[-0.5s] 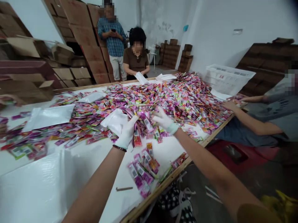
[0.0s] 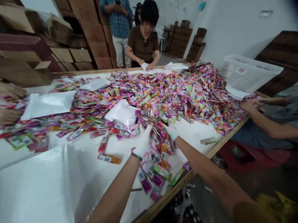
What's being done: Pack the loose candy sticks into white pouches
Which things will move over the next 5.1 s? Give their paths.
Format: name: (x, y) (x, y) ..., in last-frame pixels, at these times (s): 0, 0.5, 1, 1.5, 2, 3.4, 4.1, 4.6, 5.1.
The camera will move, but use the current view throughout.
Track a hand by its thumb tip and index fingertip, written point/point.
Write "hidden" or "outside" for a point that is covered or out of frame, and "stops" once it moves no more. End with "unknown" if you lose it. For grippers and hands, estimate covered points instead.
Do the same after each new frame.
bunch of colorful candy sticks: hidden hidden hidden hidden hidden (150, 165) (151, 164) (152, 158) (150, 160)

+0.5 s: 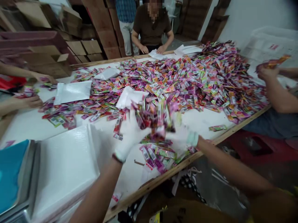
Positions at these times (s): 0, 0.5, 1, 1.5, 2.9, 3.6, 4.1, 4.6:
left hand: (148, 136)/(133, 116) (142, 132)/(141, 125) (145, 144)/(142, 132) (143, 140)/(146, 138) (130, 135)/(134, 134) (138, 156)/(139, 152) (135, 156)/(137, 153) unknown
right hand: (163, 137)/(164, 118) (184, 114)/(185, 104) (171, 122)/(169, 115) (149, 131)/(147, 130) (161, 143)/(157, 136) (162, 145)/(157, 142) (163, 139)/(160, 138) (162, 140)/(152, 136)

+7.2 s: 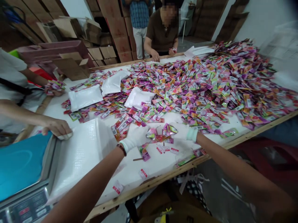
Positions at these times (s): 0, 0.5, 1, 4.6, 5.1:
bunch of colorful candy sticks: (161, 133) (164, 134) (157, 139) hidden hidden
right hand: (171, 136)/(167, 128) (171, 132)/(172, 126) (162, 140)/(162, 135) unknown

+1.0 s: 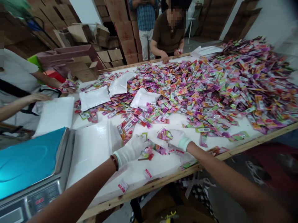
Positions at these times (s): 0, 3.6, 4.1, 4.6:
white padded pouch: hidden (94, 152) (93, 153) (152, 134)
bunch of colorful candy sticks: (162, 139) hidden hidden (180, 144)

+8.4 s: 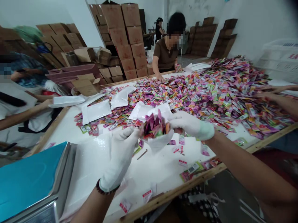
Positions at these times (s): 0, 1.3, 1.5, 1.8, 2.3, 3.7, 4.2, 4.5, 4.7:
white padded pouch: (156, 131) (148, 151) (147, 151) (149, 148) (151, 149) (98, 110) (98, 122) stops
white padded pouch: (161, 110) (161, 110) (161, 110) (161, 110) (161, 110) (161, 110) (146, 84) (140, 72) (125, 82)
left hand: (141, 130)/(139, 138) (157, 145)/(157, 139) (163, 149)/(160, 141) (164, 155)/(164, 144) (163, 161)/(166, 151) (110, 120)/(118, 122) unknown

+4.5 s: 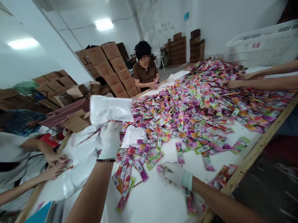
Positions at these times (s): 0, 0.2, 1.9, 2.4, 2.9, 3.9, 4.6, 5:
white padded pouch: (111, 110) (103, 120) (98, 129) stops
left hand: (118, 122)/(117, 125) (143, 144)/(135, 140) (170, 142)/(167, 136) (178, 212)/(167, 187) (169, 168)/(160, 158) (158, 175)/(157, 165) unknown
right hand: (166, 176)/(161, 168) (162, 169)/(155, 153) (165, 136)/(171, 123) (208, 191)/(193, 160) (219, 132)/(221, 128) (169, 178)/(162, 160) (150, 134)/(149, 120) (154, 121)/(154, 117)

